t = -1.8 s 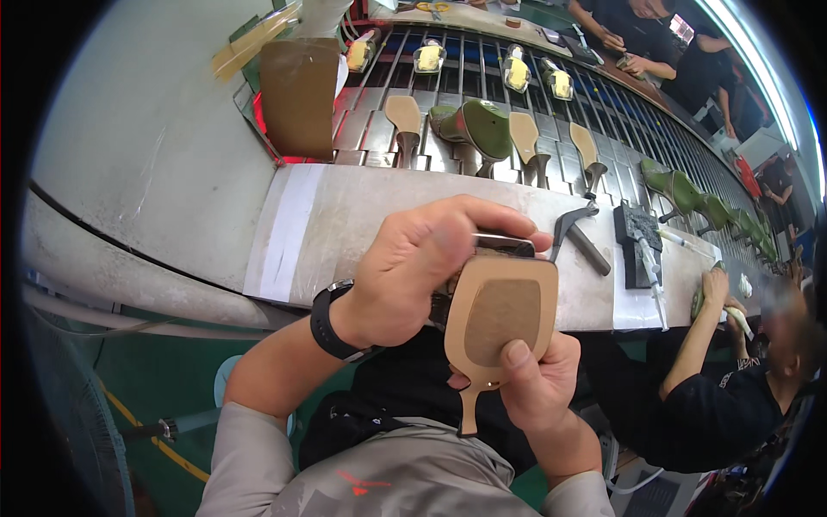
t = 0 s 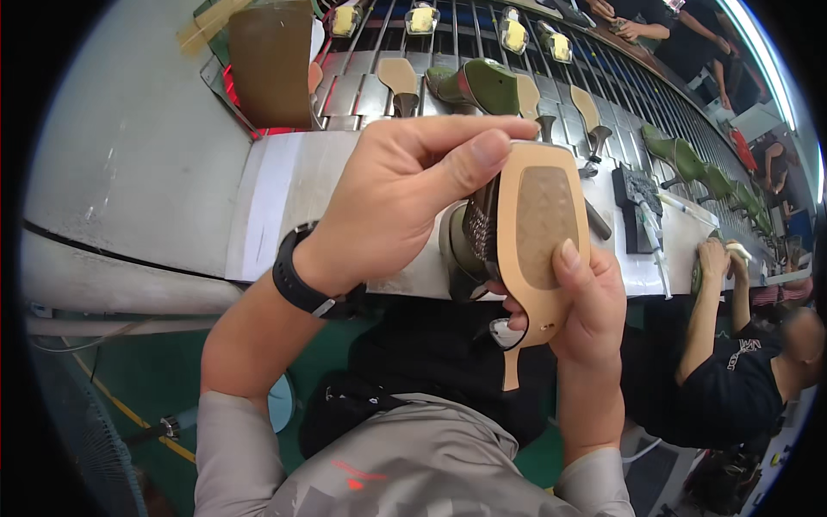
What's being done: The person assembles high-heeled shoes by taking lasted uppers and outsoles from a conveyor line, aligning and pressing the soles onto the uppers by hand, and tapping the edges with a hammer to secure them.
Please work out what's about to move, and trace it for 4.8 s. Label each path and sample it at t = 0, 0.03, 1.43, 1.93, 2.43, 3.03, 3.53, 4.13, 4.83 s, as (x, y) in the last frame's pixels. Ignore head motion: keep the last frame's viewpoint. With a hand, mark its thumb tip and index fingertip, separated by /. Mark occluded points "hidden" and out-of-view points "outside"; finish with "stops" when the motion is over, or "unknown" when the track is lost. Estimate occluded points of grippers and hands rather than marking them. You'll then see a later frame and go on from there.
sandal upper on green last: (476, 233) (477, 236) (416, 263) (399, 248) (407, 246) (495, 271) (448, 255) (434, 249) (443, 241)
tan outsole with silver heel: (540, 246) (543, 249) (383, 306) (355, 280) (361, 276) (514, 251) (476, 264) (454, 257) (469, 238)
left hand: (484, 127)/(519, 129) (494, 129)/(525, 124) (366, 230)/(370, 219) (340, 204)/(332, 193) (336, 190)/(328, 180) (425, 170)/(468, 187) (426, 140)/(480, 188) (399, 158)/(474, 198) (447, 105)/(482, 160)
right hand: (564, 237)/(511, 248) (568, 233)/(515, 243) (414, 328)/(425, 332) (398, 314)/(420, 318) (405, 300)/(438, 304) (605, 269)/(588, 248) (483, 244)/(492, 200) (459, 251)/(463, 222) (468, 190)/(483, 167)

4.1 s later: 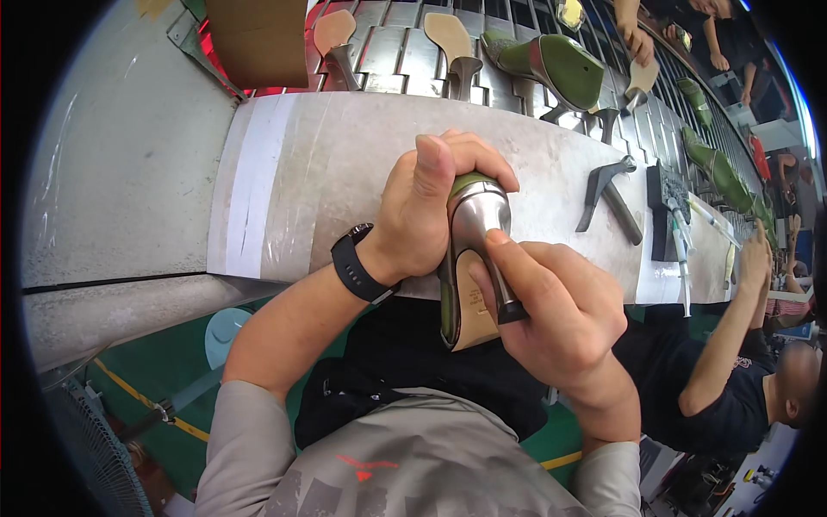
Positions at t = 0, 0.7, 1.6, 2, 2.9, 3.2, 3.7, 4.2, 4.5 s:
sandal upper on green last: (455, 258) (462, 240) (484, 249) (493, 252) (467, 209) (502, 221) (496, 226) (510, 223) (513, 223)
tan outsole with silver heel: (481, 271) (496, 239) (523, 239) (529, 237) (505, 199) (487, 272) (478, 281) (487, 276) (488, 278)
left hand: (417, 134)/(505, 188) (486, 65)/(514, 137) (536, 101)/(529, 136) (531, 97)/(542, 140) (496, 191)/(460, 129) (465, 288)/(480, 217) (476, 291)/(483, 231) (476, 289)/(507, 219) (481, 291)/(510, 222)
right hand: (486, 261)/(498, 229) (501, 179)/(526, 154) (506, 221)/(544, 239) (508, 186)/(542, 210) (503, 234)/(522, 180) (492, 267)/(518, 196) (489, 264)/(515, 204) (505, 265)/(520, 198) (512, 262)/(526, 199)

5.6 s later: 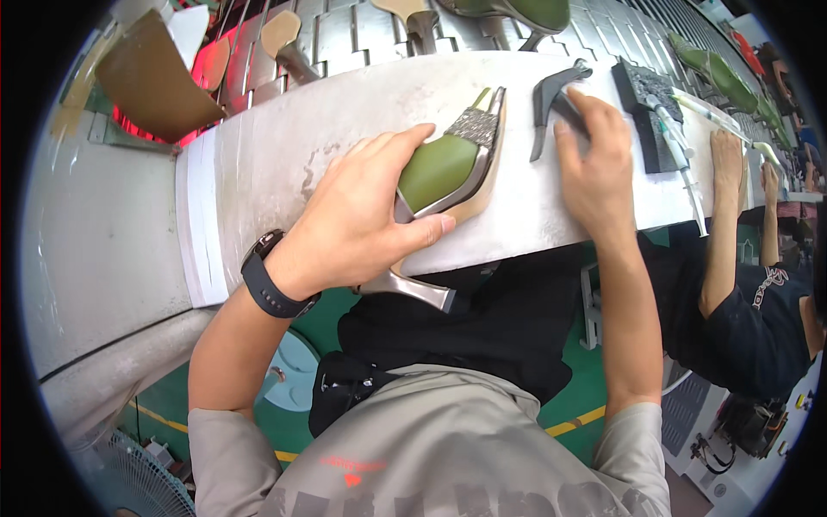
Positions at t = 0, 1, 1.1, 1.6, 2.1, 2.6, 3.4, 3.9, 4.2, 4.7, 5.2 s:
sandal upper on green last: (433, 174) (450, 175) (451, 179) (454, 181) (463, 176) (433, 180) (437, 176) (426, 173) (475, 165) (473, 172) (447, 138)
tan outsole with silver heel: (452, 222) (469, 201) (470, 201) (466, 202) (477, 192) (407, 263) (413, 250) (424, 232) (425, 277) (423, 281) (475, 144)
cobbler's hammer: (558, 103) (586, 134) (588, 133) (580, 162) (482, 308) (465, 306) (474, 302) (526, 261) (642, 171) (595, 150) (572, 104)
left hand: (440, 218)/(430, 120) (451, 229)/(472, 97) (451, 232)/(472, 97) (451, 229)/(469, 94) (453, 218)/(471, 90) (440, 189)/(436, 143) (446, 173)/(445, 138) (449, 167)/(446, 135) (491, 194)/(461, 115) (483, 203)/(460, 117) (468, 171)/(435, 70)
right hand: (555, 133)/(561, 84) (531, 125)/(523, 109) (535, 128)/(525, 118) (524, 167)/(516, 134) (448, 267)/(462, 230) (436, 286)/(441, 240) (435, 255)/(443, 221) (479, 225)/(496, 188) (606, 157)/(598, 129) (576, 140)/(571, 115) (537, 77)/(526, 79)

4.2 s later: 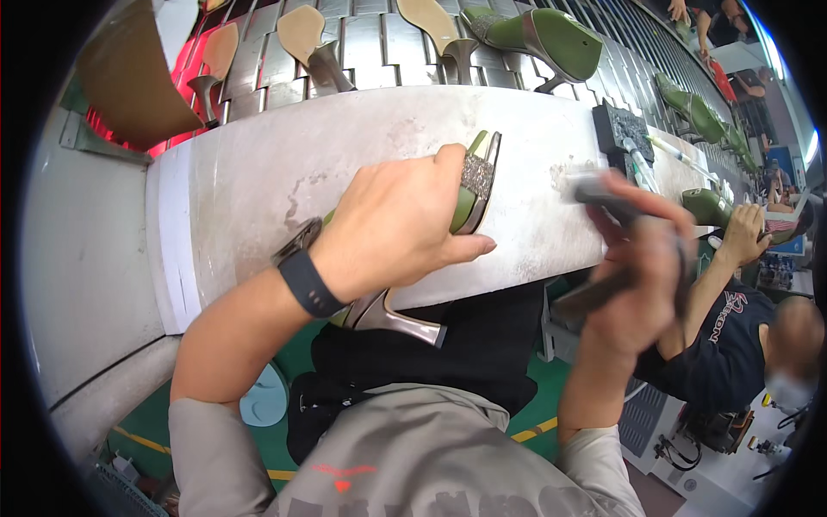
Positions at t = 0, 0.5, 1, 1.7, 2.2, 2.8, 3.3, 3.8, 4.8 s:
sandal upper on green last: (459, 207) (458, 214) (440, 184) (403, 265) (359, 258) (342, 234) (341, 225) (342, 222) (368, 231)
tan outsole with silver heel: (407, 317) (408, 324) (467, 192) (534, 304) (429, 252) (391, 215) (385, 199) (388, 199) (417, 209)
cobbler's hammer: (627, 233) (587, 211) (558, 149) (683, 410) (562, 370) (543, 277) (525, 288) (503, 399) (526, 212)
left hand: (474, 237)/(449, 153) (465, 246)/(448, 157) (457, 217)/(435, 109) (531, 306)/(593, 199) (449, 340)/(427, 274) (432, 310)/(390, 260) (402, 291)/(402, 261) (401, 287)/(401, 255) (434, 318)/(439, 282)
right hand: (597, 219)/(591, 189) (572, 203)/(566, 173) (528, 121)/(515, 121) (634, 481)/(650, 351) (502, 377)/(499, 337) (504, 293)/(494, 241) (474, 324)/(475, 273) (454, 392)/(450, 366) (504, 232)/(493, 212)

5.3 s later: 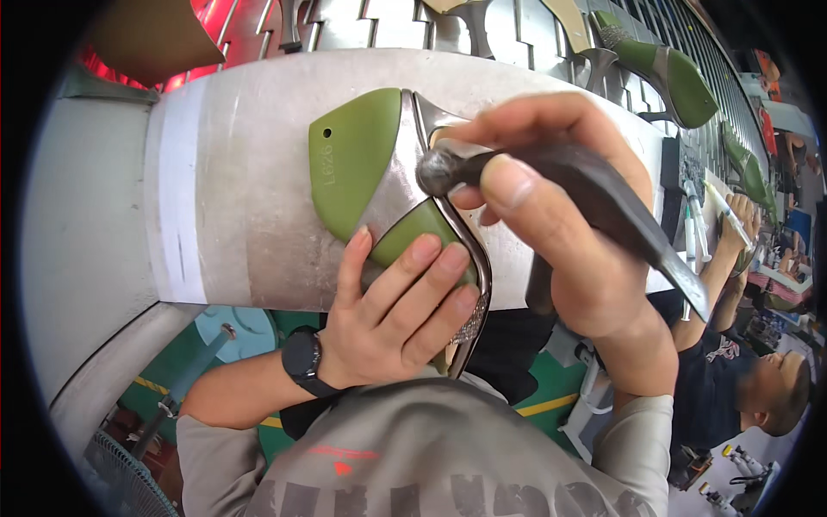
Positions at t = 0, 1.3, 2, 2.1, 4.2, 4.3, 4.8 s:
sandal upper on green last: (394, 207) hidden (437, 222) (438, 225) outside stops
tan outsole with silver heel: (465, 226) hidden (476, 207) (480, 217) outside stops
cobbler's hammer: (575, 194) (573, 131) (615, 246) (606, 236) (606, 192) stops
tan outsole with silver heel: (579, 36) (579, 36) (579, 36) (579, 36) outside outside outside
right hand: (526, 160)/(509, 128) (608, 47)/(576, 74) (612, 199)/(615, 188) (609, 208)/(617, 191) outside outside outside

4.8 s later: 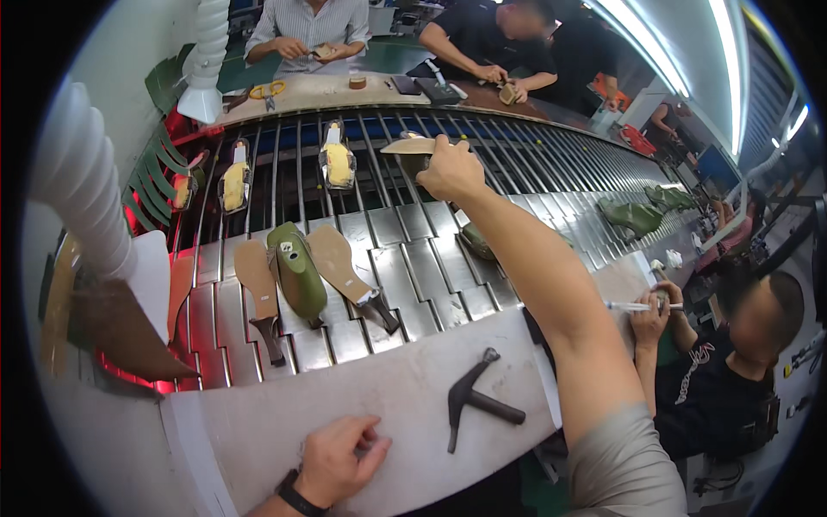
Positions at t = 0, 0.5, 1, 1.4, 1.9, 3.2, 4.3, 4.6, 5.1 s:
sandal upper on green last: (416, 155) (326, 468) (251, 442) (273, 440) (270, 447) outside outside outside outside
tan outsole with silver heel: (416, 147) (372, 452) (369, 401) (374, 396) (381, 388) outside outside outside outside
left hand: (385, 440)/(376, 422) (348, 474)/(291, 475) (249, 452)/(229, 400) (236, 422)/(265, 383) (213, 433)/(262, 384) outside/(338, 512) outside outside outside
right hand: (430, 168)/(446, 141) (362, 438)/(340, 457) (384, 371)/(405, 343) (400, 417)/(380, 446) (397, 447)/(402, 433) outside outside outside outside

